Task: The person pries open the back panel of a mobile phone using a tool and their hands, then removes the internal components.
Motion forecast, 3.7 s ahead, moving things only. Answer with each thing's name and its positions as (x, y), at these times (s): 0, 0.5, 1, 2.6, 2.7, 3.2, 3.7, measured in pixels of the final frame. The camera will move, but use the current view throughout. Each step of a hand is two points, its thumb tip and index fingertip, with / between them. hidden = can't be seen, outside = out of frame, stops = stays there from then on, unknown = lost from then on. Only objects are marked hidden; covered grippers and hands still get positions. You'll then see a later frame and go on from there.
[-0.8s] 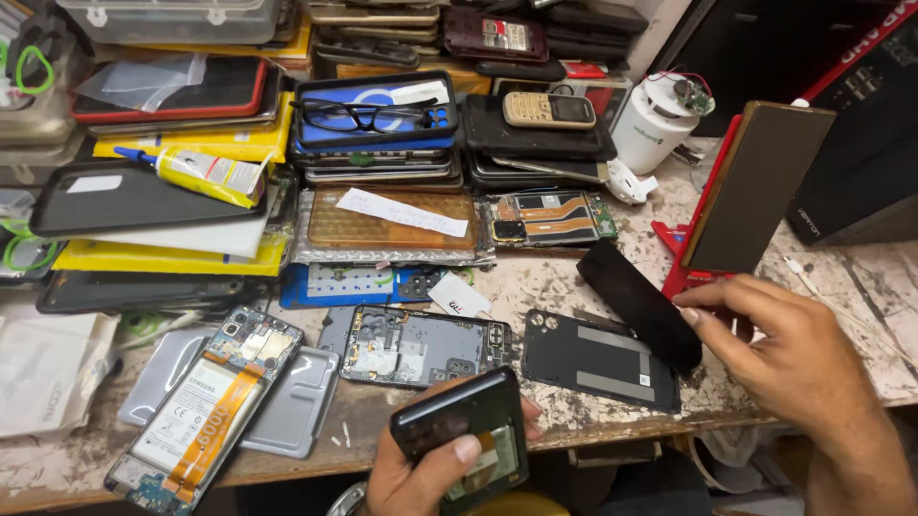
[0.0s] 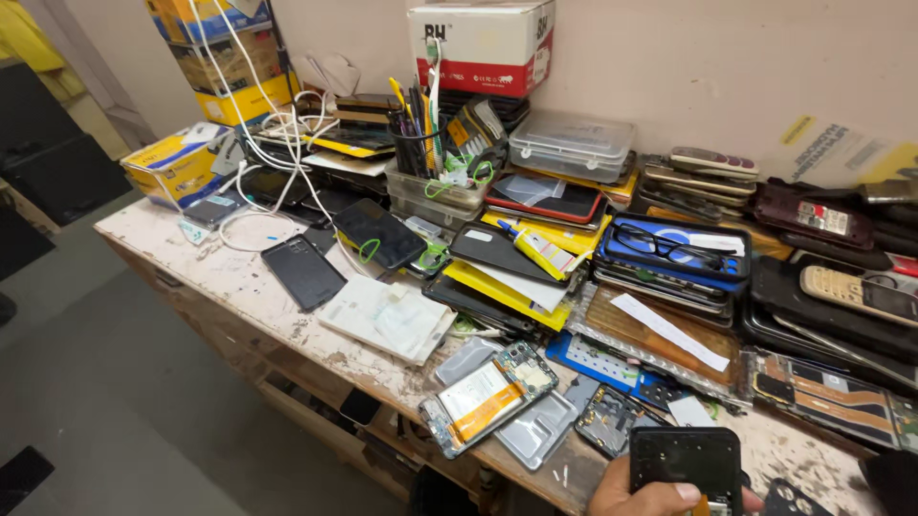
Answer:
black phone body with orange flex cable: (687, 480) outside outside outside outside outside (811, 513)
black phone screen panel: (895, 483) (895, 483) (895, 483) (895, 483) (895, 483) outside outside
left hand: (681, 494)/(719, 447) outside outside outside/(671, 486) outside/(675, 502) outside/(672, 509) (762, 436)/(854, 462)

